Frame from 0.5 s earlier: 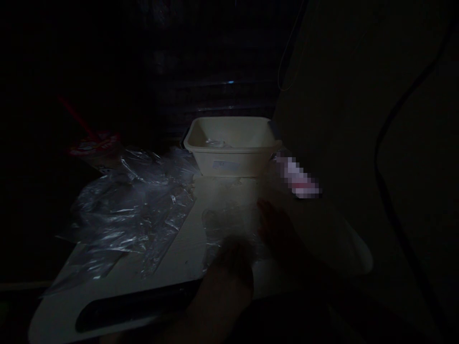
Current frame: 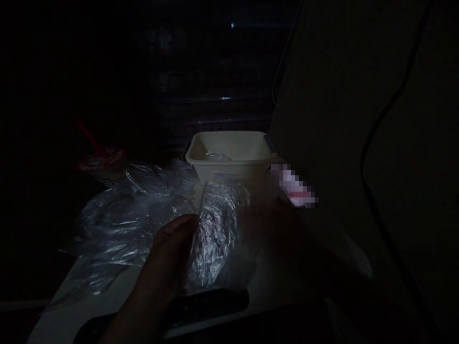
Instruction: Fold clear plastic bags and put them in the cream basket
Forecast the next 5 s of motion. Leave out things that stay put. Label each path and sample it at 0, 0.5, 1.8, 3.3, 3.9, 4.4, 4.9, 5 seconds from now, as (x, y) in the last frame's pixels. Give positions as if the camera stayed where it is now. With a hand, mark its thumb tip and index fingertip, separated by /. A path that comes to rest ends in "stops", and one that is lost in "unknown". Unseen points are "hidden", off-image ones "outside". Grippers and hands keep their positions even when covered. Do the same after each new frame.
clear plastic bag: (221, 234) (220, 250) (223, 263) (216, 251) (223, 244) (229, 244) (233, 244) (234, 244)
left hand: (201, 223)/(207, 227) (212, 237)/(217, 232) (200, 245)/(205, 245) (217, 258)/(223, 229) (217, 257)/(218, 229) (222, 253)/(219, 229) stops

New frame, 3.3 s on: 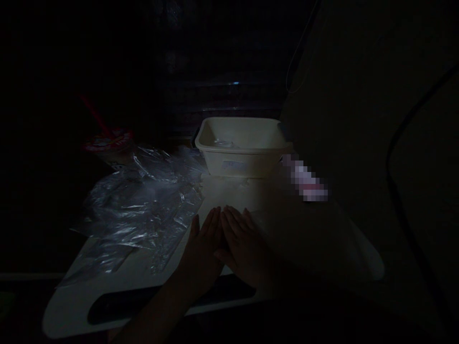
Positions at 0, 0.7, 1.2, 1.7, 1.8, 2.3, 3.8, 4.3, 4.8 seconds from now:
clear plastic bag: (224, 239) (230, 232) (236, 233) (241, 233) (241, 233) (241, 235) (231, 201) (232, 206) (234, 209)
left hand: (224, 246)/(231, 217) (225, 244)/(225, 218) (229, 241)/(226, 218) (229, 241)/(226, 216) (229, 240)/(226, 216) (229, 241)/(226, 215) (228, 198)/(228, 203) (225, 198)/(226, 204) (219, 203)/(225, 205)
right hand: (215, 253)/(218, 216) (226, 247)/(232, 215) (241, 241)/(247, 212) (254, 234)/(258, 210) (259, 231)/(260, 213) (250, 220)/(241, 205) (238, 199)/(242, 206) (244, 196)/(238, 201) (243, 193)/(236, 200)

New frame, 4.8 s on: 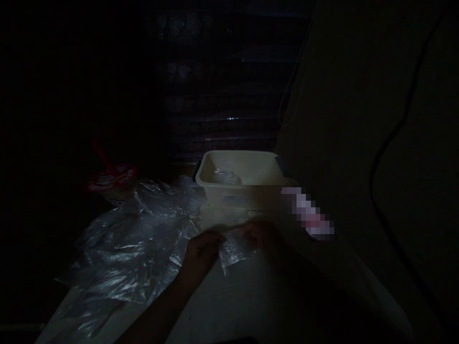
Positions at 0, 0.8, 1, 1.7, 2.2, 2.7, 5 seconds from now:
clear plastic bag: (235, 248) (230, 246) (230, 247) (235, 247) (236, 246) (236, 250) (220, 170)
left hand: (220, 242)/(226, 245) (220, 262)/(230, 235) (220, 265)/(229, 236) (224, 258)/(228, 234) (226, 254)/(224, 229) (223, 243)/(224, 251) (199, 176)/(200, 173)
right hand: (244, 229)/(238, 236) (228, 266)/(226, 234) (227, 269)/(226, 235) (238, 250)/(233, 229) (241, 248)/(232, 236) (235, 237)/(235, 238) (218, 168)/(218, 167)

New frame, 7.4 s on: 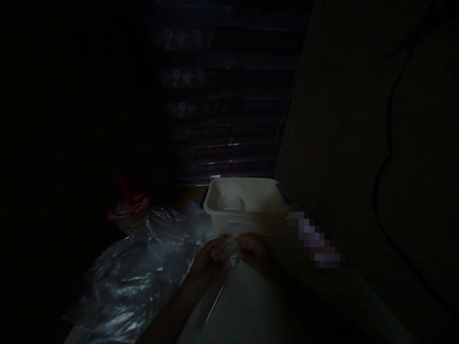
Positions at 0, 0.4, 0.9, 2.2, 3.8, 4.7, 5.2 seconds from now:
clear plastic bag: (219, 279) (221, 278) (225, 297) (239, 274) (227, 273) (236, 289) (236, 285)
left hand: (228, 256)/(227, 244) (228, 258)/(226, 259) (235, 267)/(233, 258) (242, 288)/(238, 255) (211, 245)/(213, 254) (244, 331)/(244, 290) outside/(258, 315)
right hand: (239, 256)/(234, 243) (244, 250)/(241, 248) (240, 258)/(235, 251) (248, 252)/(240, 244) (266, 261)/(260, 256) outside/(260, 329) (280, 301)/(270, 276)

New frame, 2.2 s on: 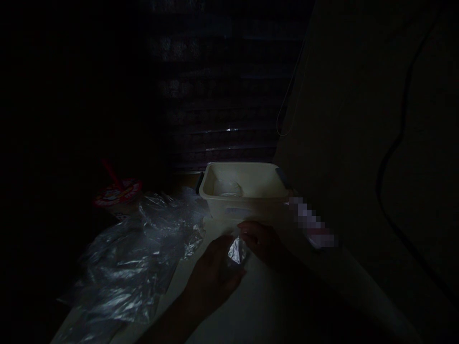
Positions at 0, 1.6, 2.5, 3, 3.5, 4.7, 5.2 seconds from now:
clear plastic bag: (235, 256) (224, 257) (233, 275) (233, 270) (231, 275) (232, 283) (229, 285)
left hand: (237, 269)/(233, 239) (207, 230)/(209, 238) (239, 308)/(240, 271) (246, 335)/(253, 293) outside/(265, 328) outside outside
right hand: (244, 236)/(236, 229) (262, 244)/(256, 239) outside/(254, 306) (275, 280)/(266, 258) (264, 300)/(252, 268) (258, 282)/(247, 275) (236, 252)/(227, 244)

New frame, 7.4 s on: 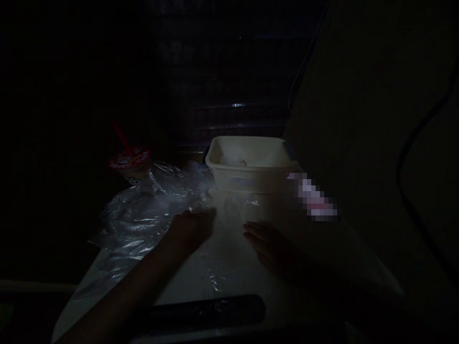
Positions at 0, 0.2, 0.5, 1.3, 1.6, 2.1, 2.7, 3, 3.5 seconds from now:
clear plastic bag: (229, 241) (229, 242) (226, 242) (235, 240) (235, 241) (235, 245) (232, 238) (233, 234) (233, 231)
left hand: (207, 223)/(215, 211) (197, 224)/(201, 218) (180, 216)/(187, 210) (263, 326)/(273, 281) outside/(302, 314) unknown
right hand: (259, 250)/(242, 237) (259, 250)/(242, 237) (259, 251)/(241, 237) (279, 219)/(276, 213) (281, 218)/(276, 212) (260, 227)/(255, 223) (263, 232)/(257, 233) (268, 243)/(261, 227) (260, 242)/(257, 218)

